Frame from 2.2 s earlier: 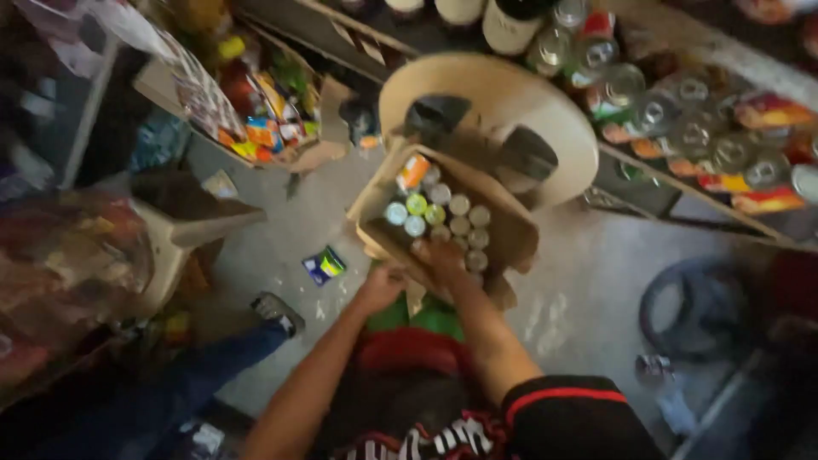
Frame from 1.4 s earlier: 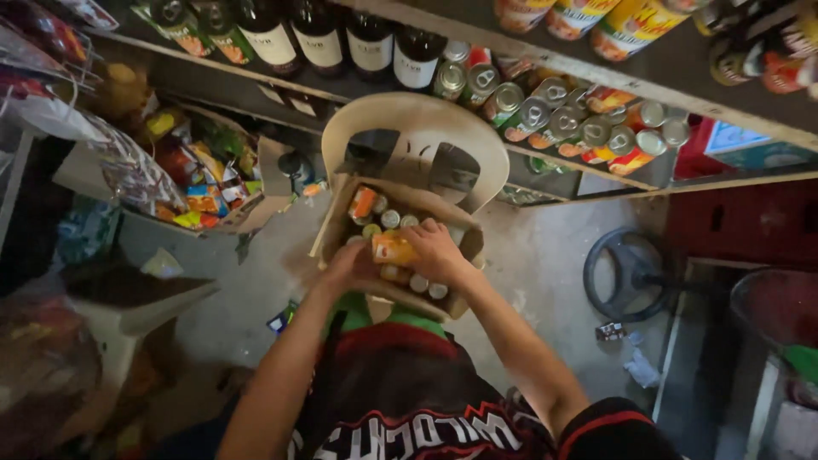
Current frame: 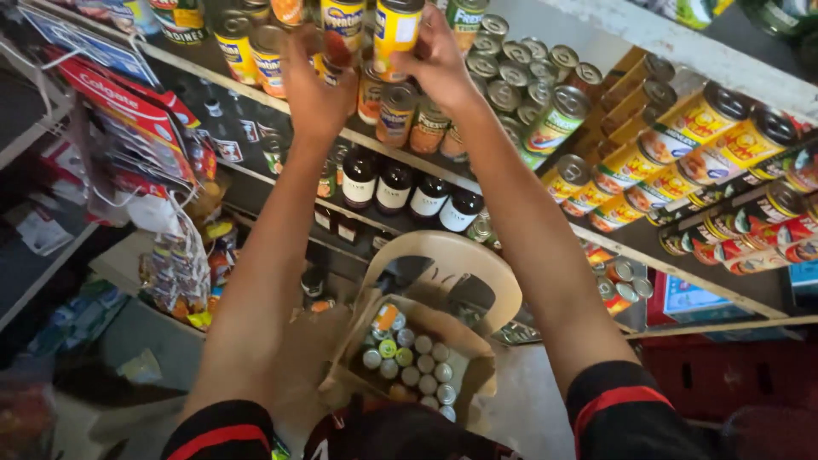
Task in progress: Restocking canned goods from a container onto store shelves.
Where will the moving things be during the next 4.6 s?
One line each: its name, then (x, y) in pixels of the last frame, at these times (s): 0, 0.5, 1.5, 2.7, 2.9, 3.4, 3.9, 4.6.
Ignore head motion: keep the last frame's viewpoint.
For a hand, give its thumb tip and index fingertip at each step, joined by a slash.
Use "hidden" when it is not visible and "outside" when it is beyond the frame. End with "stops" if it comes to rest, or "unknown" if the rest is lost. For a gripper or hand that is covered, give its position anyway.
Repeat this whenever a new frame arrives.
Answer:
yellow 555 can: hidden hidden hidden hidden hidden hidden (421, 369) (459, 271)
left hand: (348, 65)/(318, 25) (367, 49)/(329, 16) (365, 63)/(336, 37) (382, 377)/(382, 364) (376, 392)/(374, 377) (370, 406)/(372, 396) (379, 390)/(379, 376) (454, 294)/(447, 264)
right hand: (389, 58)/(403, 3) (373, 54)/(393, 10) (391, 74)/(426, 15) (400, 378)/(409, 365) (396, 386)/(405, 370) (406, 388)/(414, 378) (413, 379)/(430, 357) (471, 278)/(477, 254)

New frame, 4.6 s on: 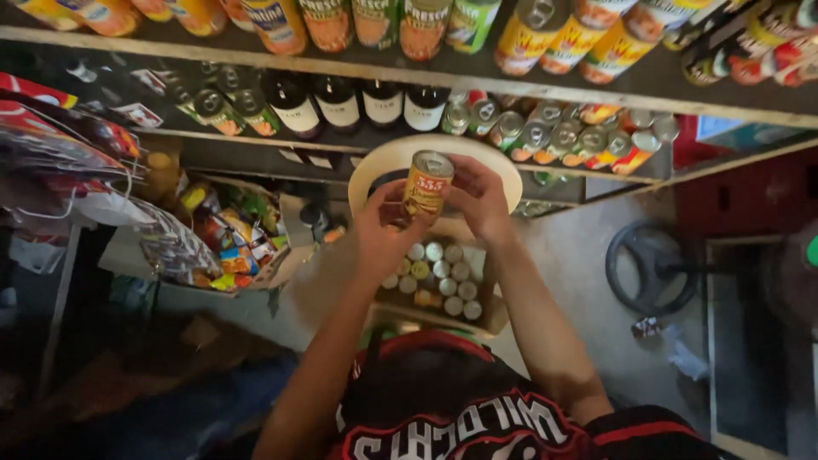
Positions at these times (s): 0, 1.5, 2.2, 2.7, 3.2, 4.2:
yellow 555 can: (427, 187) outside outside hidden hidden hidden
left hand: (428, 217)/(410, 184) outside outside outside outside outside
right hand: (443, 190)/(442, 158) outside outside unknown

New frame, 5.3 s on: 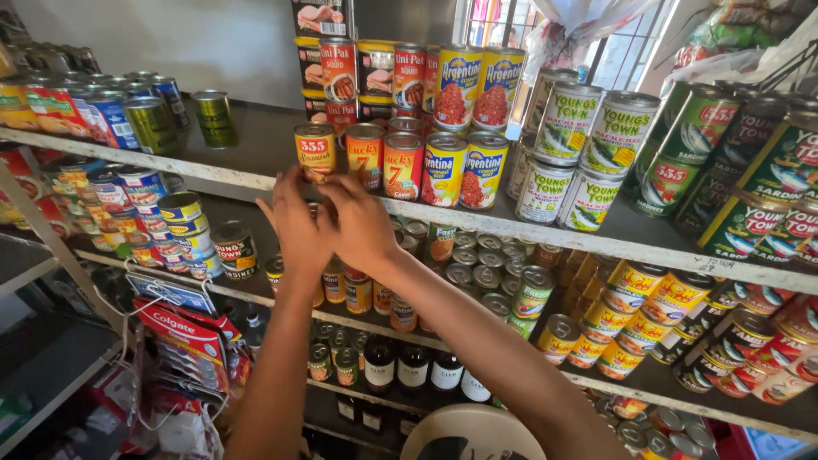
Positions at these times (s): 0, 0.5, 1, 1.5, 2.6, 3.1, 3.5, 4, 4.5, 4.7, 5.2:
green Young's Town sardine can: hidden hidden hidden outside outside outside (656, 383) outside outside outside outside
left hand: (323, 205)/(296, 168) (397, 371)/(393, 356) outside outside outside outside (648, 414)/(632, 362) (811, 313)/(800, 242) outside outside outside
right hand: (326, 210)/(324, 188) (413, 373)/(409, 354) outside outside outside outside (651, 413)/(659, 385) (808, 303)/outside outside outside outside

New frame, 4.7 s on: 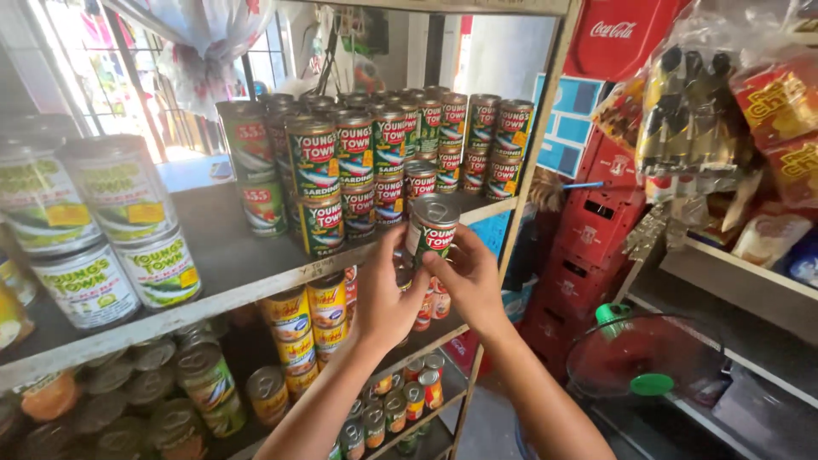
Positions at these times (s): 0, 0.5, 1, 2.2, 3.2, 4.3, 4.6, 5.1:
green Young's Town sardine can: (431, 233) (447, 142) (428, 139) (422, 123) stops
green Young's Town sardine can: (314, 156) (314, 156) (314, 156) (309, 149) (307, 260) outside outside hidden
left hand: (428, 264)/(408, 222) (420, 220)/(417, 198) (419, 224)/(411, 179) (316, 171)/(277, 129) (318, 290)/(279, 231) outside outside outside
right hand: (429, 254)/(436, 222) (439, 161)/(448, 142) (428, 147)/(445, 124) (341, 149)/(352, 105) (304, 272)/(351, 203) outside outside outside

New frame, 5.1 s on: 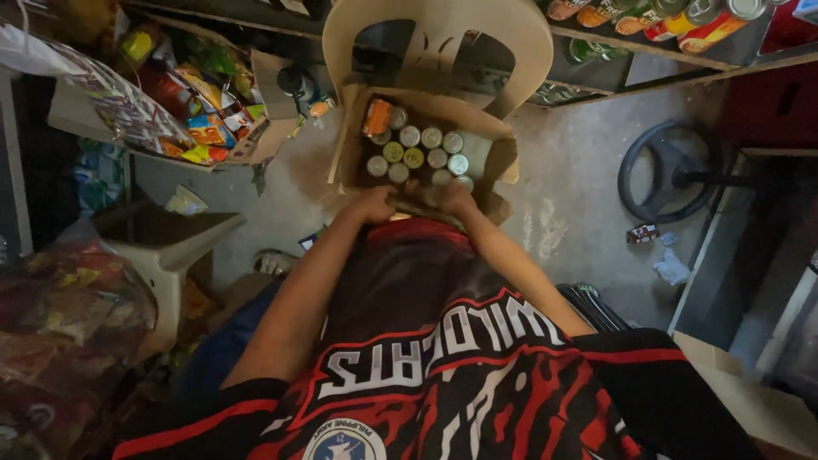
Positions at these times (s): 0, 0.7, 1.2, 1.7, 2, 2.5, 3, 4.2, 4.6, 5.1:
left hand: (396, 208)/(398, 188) (444, 111)/(447, 103) unknown
right hand: (432, 196)/(440, 192) (434, 122)/(430, 107) outside unknown

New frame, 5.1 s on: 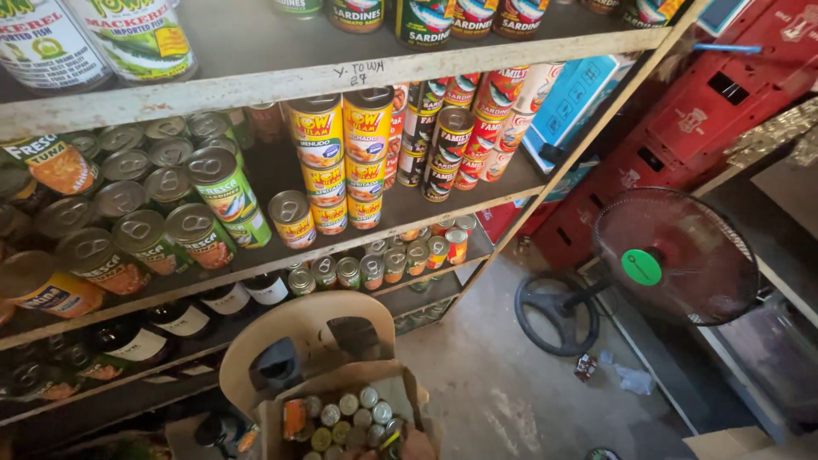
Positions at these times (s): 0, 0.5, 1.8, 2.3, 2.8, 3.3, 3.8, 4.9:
green Young's Town sardine can: (390, 437) (395, 419) hidden hidden hidden hidden hidden hidden
green Young's Town sardine can: hidden hidden outside outside outside (409, 270) (393, 399) (391, 440)
left hand: (389, 428)/(383, 430) (400, 303)/(397, 287) outside outside (496, 8)/outside (404, 275)/(402, 260) (405, 392)/(408, 388) (400, 428)/(403, 431)
right hand: (401, 429)/(402, 418) (397, 319)/(393, 309) outside outside (485, 43)/outside (405, 286)/(420, 262) (386, 400)/(397, 392) (389, 433)/(408, 413)

